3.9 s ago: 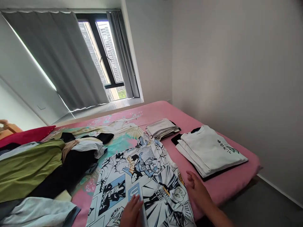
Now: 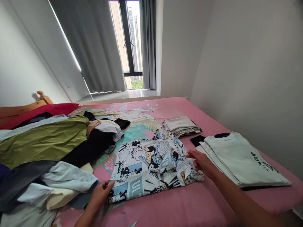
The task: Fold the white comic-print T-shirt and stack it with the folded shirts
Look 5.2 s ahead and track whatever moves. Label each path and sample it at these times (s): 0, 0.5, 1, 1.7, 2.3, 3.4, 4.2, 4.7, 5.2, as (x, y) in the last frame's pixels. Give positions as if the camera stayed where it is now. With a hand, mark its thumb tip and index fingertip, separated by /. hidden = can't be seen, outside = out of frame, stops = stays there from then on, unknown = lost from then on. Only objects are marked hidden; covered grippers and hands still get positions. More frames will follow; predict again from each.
white comic-print T-shirt: (151, 167) (151, 167) (154, 166) (162, 188) (166, 191) (167, 186) (165, 183) (163, 182) (160, 180)
left hand: (115, 180)/(114, 181) (113, 189)/(109, 198) (113, 190)/(108, 199) (111, 213)/outside (111, 209)/(108, 218) (131, 205)/(129, 197) (167, 176)/(168, 175) (166, 179)/(165, 169) (178, 196)/(177, 178)
right hand: (189, 149)/(188, 153) (200, 177)/(198, 176) (198, 177)/(195, 172) (217, 207)/(217, 207) (216, 206)/(216, 204) (218, 203)/(218, 207) (225, 204)/(221, 201) (194, 198)/(185, 187) (183, 179)/(178, 169)

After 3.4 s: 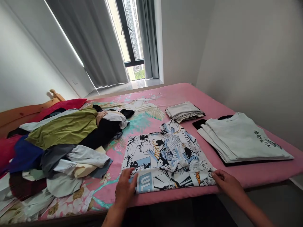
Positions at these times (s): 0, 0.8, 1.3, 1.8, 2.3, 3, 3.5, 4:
white comic-print T-shirt: (167, 161) (165, 159) (164, 158) (161, 157) (162, 156) (165, 151) (162, 152) (162, 169)
left hand: (137, 174)/(135, 169) (167, 153)/(168, 153) (166, 156)/(166, 149) (177, 168)/(176, 155) (148, 148)/(149, 143) (133, 140)/(134, 135) (131, 139)/(132, 140) (124, 171)/(130, 170)
right hand: (212, 173)/(213, 177) (218, 173)/(216, 172) (190, 169)/(183, 161) (182, 156)/(178, 149) (177, 140)/(174, 140) (172, 124)/(168, 122) (177, 124)/(176, 124) (202, 167)/(198, 165)

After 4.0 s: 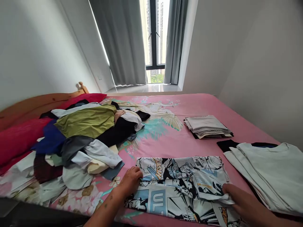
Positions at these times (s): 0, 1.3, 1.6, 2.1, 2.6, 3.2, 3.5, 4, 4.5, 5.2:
white comic-print T-shirt: (180, 188) (179, 178) (176, 181) (177, 184) (181, 182) (181, 177) (181, 174) (184, 175) (187, 175) (183, 173)
left hand: (137, 178)/(143, 179) (140, 162)/(143, 162) (141, 163)/(144, 162) (139, 162)/(142, 161) (154, 169)/(156, 169) (200, 174)/(193, 167) (198, 170)/(195, 163) (192, 170)/(197, 166) (221, 182)/(220, 168) (217, 177)/(219, 175)
right hand: (234, 201)/(228, 197) (218, 162)/(220, 167) (218, 176)/(203, 163) (204, 168)/(199, 164) (227, 182)/(219, 175) (219, 179)/(221, 171) (223, 174)/(225, 179) (229, 172)/(228, 174) (226, 168)/(225, 171) (221, 178)/(210, 162)

